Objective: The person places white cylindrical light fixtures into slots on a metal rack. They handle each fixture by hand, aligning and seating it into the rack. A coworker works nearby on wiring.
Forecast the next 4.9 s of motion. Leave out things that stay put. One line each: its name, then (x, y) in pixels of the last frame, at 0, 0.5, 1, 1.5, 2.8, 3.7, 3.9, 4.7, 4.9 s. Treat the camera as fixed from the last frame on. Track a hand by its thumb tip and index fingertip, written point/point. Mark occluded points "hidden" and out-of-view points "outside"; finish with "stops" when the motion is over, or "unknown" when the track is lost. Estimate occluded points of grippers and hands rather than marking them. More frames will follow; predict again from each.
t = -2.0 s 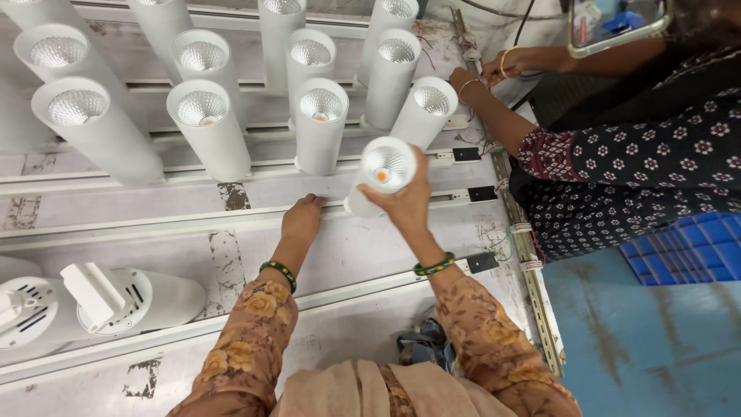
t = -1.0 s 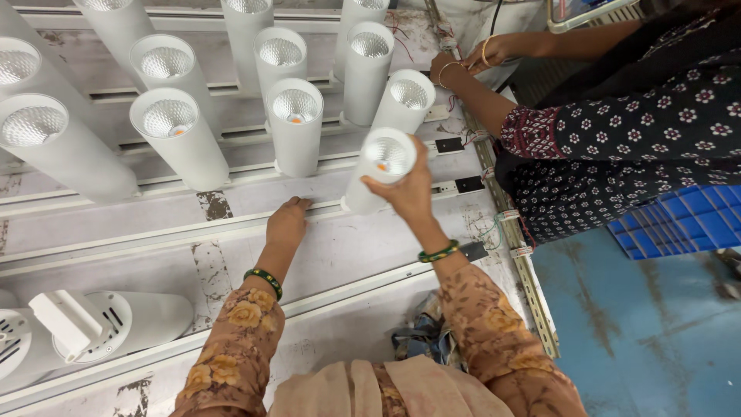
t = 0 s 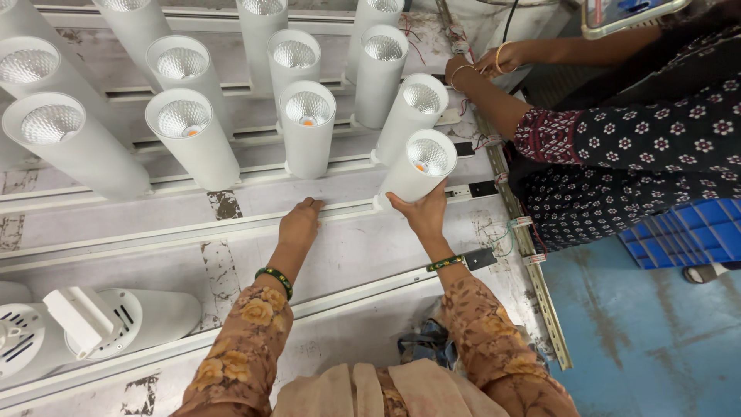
white cylindrical light fixture: (417, 169) (413, 172) (443, 167) (441, 168) (412, 195) stops
left hand: (316, 223)/(321, 204) (309, 220)/(313, 210) (308, 222)/(312, 211) (303, 225)/(310, 212) (445, 183)/(451, 161) stops
right hand: (387, 194)/(429, 171) (375, 197)/(423, 178) (404, 193)/(456, 176) (400, 196)/(451, 179) (387, 219)/(406, 190) (384, 216)/(416, 183) (384, 217)/(414, 181) (393, 212)/(405, 187) (396, 217)/(411, 194)

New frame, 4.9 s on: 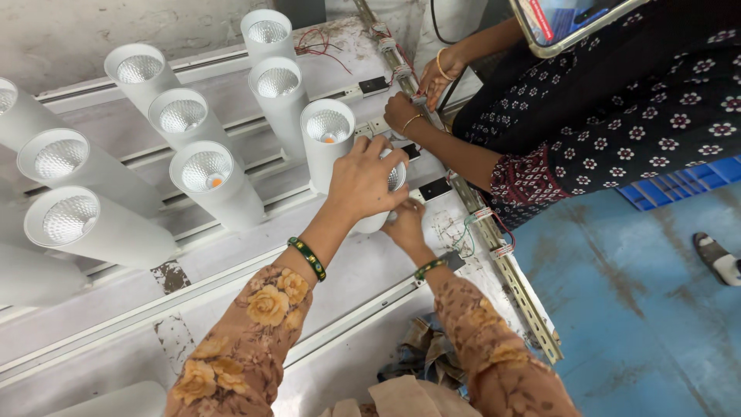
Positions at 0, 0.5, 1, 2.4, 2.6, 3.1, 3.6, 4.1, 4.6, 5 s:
white cylindrical light fixture: (376, 206) (378, 205) (376, 199) (374, 184) stops
white cylindrical light fixture: (116, 402) (116, 402) (116, 402) (153, 369) (156, 372) (286, 337) (311, 342) (288, 244) (253, 221) (271, 222)
left hand: (403, 188)/(402, 165) (404, 186)/(404, 161) (407, 174)/(406, 145) (124, 356)/(151, 329) (132, 373)/(162, 344) (218, 389)/(222, 347) (290, 411)/(288, 382) (292, 343)/(269, 309) (278, 242)/(248, 184) (290, 250)/(281, 205)
right hand: (373, 224)/(381, 198) (375, 226)/(386, 207) (403, 282)/(408, 270) (303, 372)/(305, 366) (300, 386)/(302, 385) (372, 302)/(330, 295) (365, 271)/(344, 271) (300, 253)/(292, 190) (277, 239)/(243, 176) (294, 247)/(263, 186)

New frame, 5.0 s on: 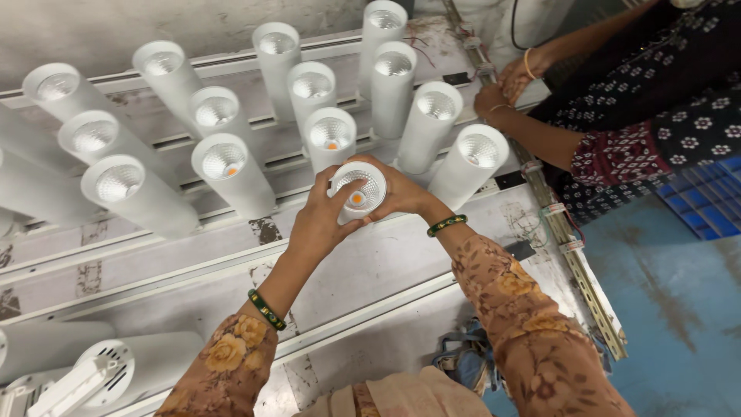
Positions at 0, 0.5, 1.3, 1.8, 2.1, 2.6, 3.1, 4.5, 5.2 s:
white cylindrical light fixture: (358, 195) (358, 213) (361, 204) (361, 208) (362, 208) (348, 203) stops
white cylindrical light fixture: (137, 365) (137, 365) (137, 365) (137, 365) (137, 365) (137, 365) (171, 334) (425, 280) (378, 327)
left hand: (363, 226)/(362, 183) (394, 202)/(386, 158) (386, 194)/(379, 188) (384, 194)/(378, 189) (388, 194)/(383, 183) (272, 273)/(262, 245) (177, 328)/(140, 302) (398, 395)/(410, 372) (377, 360)/(386, 275)
right hand: (367, 224)/(345, 164) (360, 243)/(365, 199) (354, 237)/(351, 201) (360, 237)/(369, 216) (364, 237)/(373, 223) (432, 279)/(437, 271) (375, 287)/(376, 282) (457, 225)/(420, 219) (372, 350)/(349, 256)

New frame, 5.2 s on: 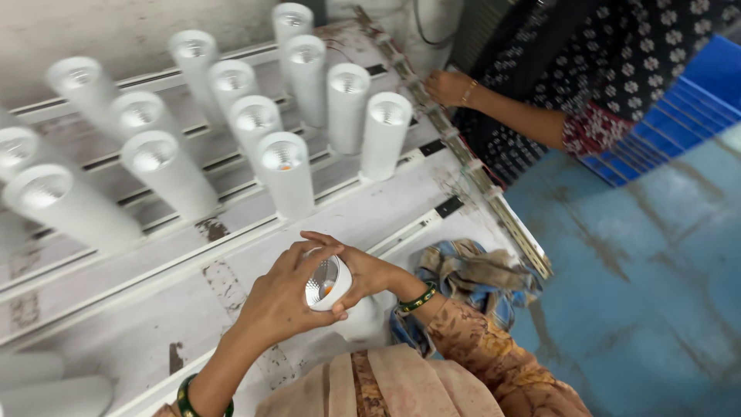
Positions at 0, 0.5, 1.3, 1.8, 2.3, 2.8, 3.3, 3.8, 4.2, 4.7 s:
white cylindrical light fixture: (338, 292) (397, 210) (401, 207) (409, 209) (411, 211) (409, 215) (413, 215) (399, 221) (405, 220) (406, 218)
left hand: (341, 320)/(337, 244) (400, 224)/(408, 171) (400, 217)/(404, 166) (404, 220)/(410, 166) (400, 221)/(415, 170) (397, 224)/(406, 172) (402, 230)/(413, 184) (407, 230)/(416, 188) (412, 234)/(423, 189) (413, 228)/(425, 183)
right hand: (337, 315)/(303, 237) (404, 307)/(426, 282) (434, 277)/(434, 260) (431, 282)/(432, 265) (428, 283)/(430, 267) (420, 279)/(430, 260) (410, 257)/(415, 230) (392, 244)/(388, 227) (400, 244)/(403, 230) (404, 240)/(408, 227)

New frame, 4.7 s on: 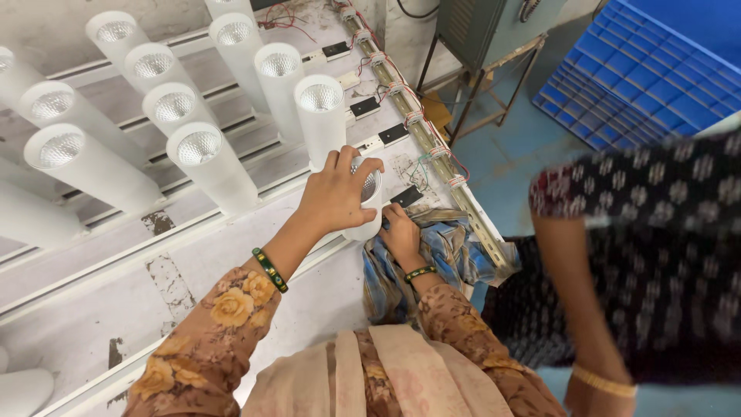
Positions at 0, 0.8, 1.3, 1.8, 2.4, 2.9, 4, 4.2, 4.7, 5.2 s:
white cylindrical light fixture: (364, 204) (353, 211) (353, 216) (372, 208) (371, 207) (376, 205) (369, 199) (369, 199) (369, 199) hidden
blue and beige checked cloth: (428, 261) (428, 261) (428, 261) (428, 261) (428, 261) (428, 261) (424, 305) (381, 305) (270, 352) outside
left hand: (368, 214)/(378, 167) (346, 231)/(352, 185) (345, 244)/(350, 199) (366, 235)/(377, 188) (373, 235)/(383, 190) (378, 234)/(389, 187) (360, 243)/(338, 208) (384, 343)/(359, 270) (292, 339)/(277, 326) outside
right hand: (376, 225)/(381, 212) (363, 228)/(356, 218) (353, 229)/(348, 225) (366, 237)/(358, 220) (369, 247)/(367, 223) (377, 245)/(378, 232) (417, 266)/(411, 272) (389, 257)/(384, 268) (326, 360)/(307, 324) outside

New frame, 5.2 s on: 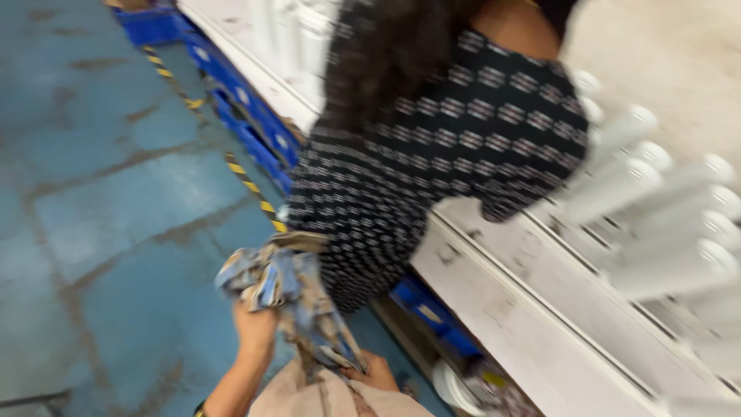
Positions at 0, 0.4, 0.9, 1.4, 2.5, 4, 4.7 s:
blue and beige checked cloth: (284, 292) (233, 296) (150, 212) (94, 128) outside hidden hidden
left hand: (276, 288)/(273, 273) (217, 333)/(224, 307) (132, 241)/(112, 230) (74, 152)/(57, 132) outside (99, 176)/(95, 195) (110, 322)/(101, 354)
right hand: (341, 369)/(343, 357) (274, 257)/(272, 247) (198, 227)/(187, 242) (172, 160)/(169, 170) (256, 78)/(257, 85) (96, 222)/(105, 227) (118, 382)/(134, 385)

